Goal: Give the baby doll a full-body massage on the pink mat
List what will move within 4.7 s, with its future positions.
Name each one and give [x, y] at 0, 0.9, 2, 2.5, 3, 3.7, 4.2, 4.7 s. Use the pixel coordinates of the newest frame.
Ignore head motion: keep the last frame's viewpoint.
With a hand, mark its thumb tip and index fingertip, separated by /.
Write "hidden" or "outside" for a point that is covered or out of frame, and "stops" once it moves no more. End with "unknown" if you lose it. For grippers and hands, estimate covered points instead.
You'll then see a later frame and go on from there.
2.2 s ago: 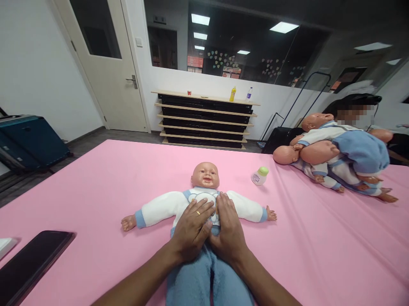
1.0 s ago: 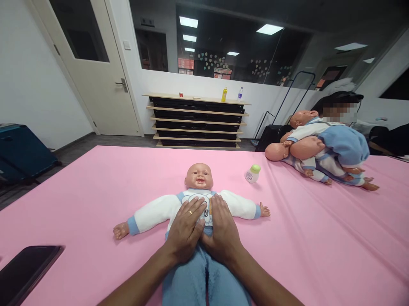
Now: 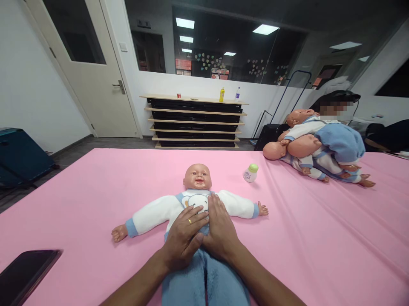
baby doll in white and blue outfit: [199, 229] [198, 231] [195, 241] [196, 235] [198, 230] [196, 232] [198, 230] [199, 233]
left hand: [202, 236]/[213, 220] [192, 209]/[187, 193] [200, 220]/[197, 200] [197, 217]/[194, 198] [195, 218]/[194, 202] [195, 219]/[195, 203] [193, 217]/[194, 202] [194, 228]/[197, 207]
right hand: [199, 230]/[208, 198] [196, 229]/[201, 199] [197, 231]/[196, 205] [194, 229]/[206, 197] [197, 222]/[207, 198] [197, 226]/[203, 202] [196, 227]/[203, 201] [197, 232]/[196, 208]

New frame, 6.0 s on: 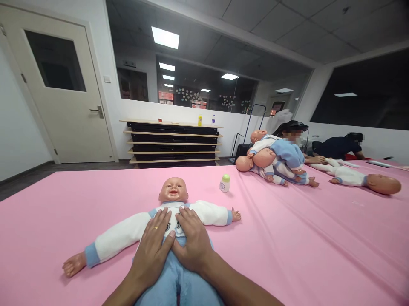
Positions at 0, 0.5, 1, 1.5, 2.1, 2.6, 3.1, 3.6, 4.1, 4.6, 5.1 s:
left hand: [171, 232]/[172, 211] [169, 232]/[174, 213] [169, 232]/[176, 215] [164, 232]/[166, 211] [164, 227]/[168, 211] [167, 239]/[175, 220] [164, 226]/[171, 210] [169, 239]/[178, 220] [166, 228]/[170, 212] [169, 241]/[174, 217] [172, 234]/[178, 216]
right hand: [175, 238]/[175, 215] [172, 237]/[176, 209] [174, 237]/[176, 211] [170, 238]/[172, 211] [170, 243]/[165, 220] [172, 237]/[178, 208] [169, 248]/[163, 228] [171, 239]/[176, 209] [173, 241]/[168, 224] [169, 240]/[172, 210] [175, 236]/[176, 210]

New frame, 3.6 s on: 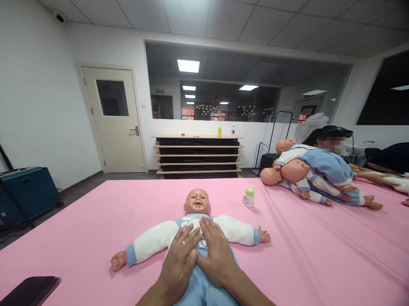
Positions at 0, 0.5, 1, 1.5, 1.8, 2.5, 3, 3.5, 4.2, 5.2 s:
left hand: [194, 252]/[202, 233] [192, 239]/[194, 224] [195, 254]/[199, 229] [198, 247]/[202, 228] [191, 241]/[191, 222] [194, 247]/[201, 231] [190, 246]/[193, 224] [195, 248]/[202, 230] [195, 255]/[200, 233] [193, 253]/[200, 234]
right hand: [196, 251]/[200, 222] [199, 254]/[194, 235] [195, 253]/[197, 222] [200, 249]/[201, 223] [194, 257]/[187, 236] [196, 250]/[209, 220] [194, 256]/[195, 226] [198, 250]/[207, 220] [197, 250]/[202, 222] [198, 245]/[205, 220]

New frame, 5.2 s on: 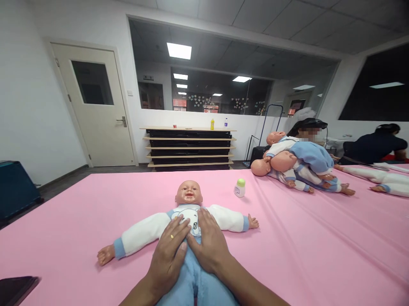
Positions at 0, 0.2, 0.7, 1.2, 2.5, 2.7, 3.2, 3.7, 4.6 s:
left hand: [185, 243]/[192, 224] [186, 240]/[194, 224] [180, 233]/[181, 213] [187, 238]/[194, 222] [185, 233]/[188, 216] [181, 233]/[183, 214] [187, 242]/[193, 224] [183, 235]/[186, 216] [184, 240]/[188, 218]
right hand: [190, 235]/[198, 211] [192, 234]/[199, 211] [188, 245]/[184, 221] [193, 235]/[194, 213] [192, 235]/[196, 212] [189, 245]/[184, 229] [192, 232]/[193, 214] [186, 241]/[186, 218] [191, 233]/[192, 214]

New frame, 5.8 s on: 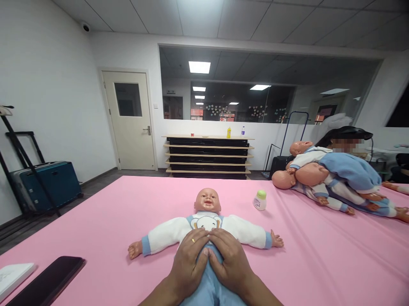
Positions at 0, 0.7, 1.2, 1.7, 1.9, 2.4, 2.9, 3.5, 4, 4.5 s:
left hand: [206, 251]/[213, 236] [203, 248]/[208, 240] [203, 242]/[208, 228] [203, 250]/[211, 236] [205, 248]/[209, 232] [203, 247]/[208, 231] [201, 239]/[202, 223] [202, 239]/[202, 222] [206, 244]/[212, 230] [202, 246]/[207, 228]
right hand: [211, 252]/[206, 238] [214, 248]/[210, 238] [212, 245]/[208, 229] [213, 250]/[208, 240] [211, 248]/[208, 234] [213, 247]/[210, 230] [211, 241]/[215, 221] [211, 241]/[213, 222] [210, 246]/[206, 226] [213, 243]/[214, 225]

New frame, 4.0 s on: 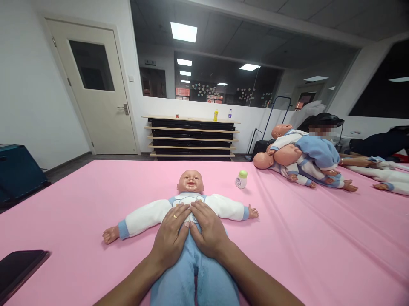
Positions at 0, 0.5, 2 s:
left hand: [188, 222]/[194, 209] [184, 225]/[189, 207] [166, 212]/[158, 205]
right hand: [192, 224]/[188, 206] [195, 221]/[196, 205] [221, 208]/[223, 204]

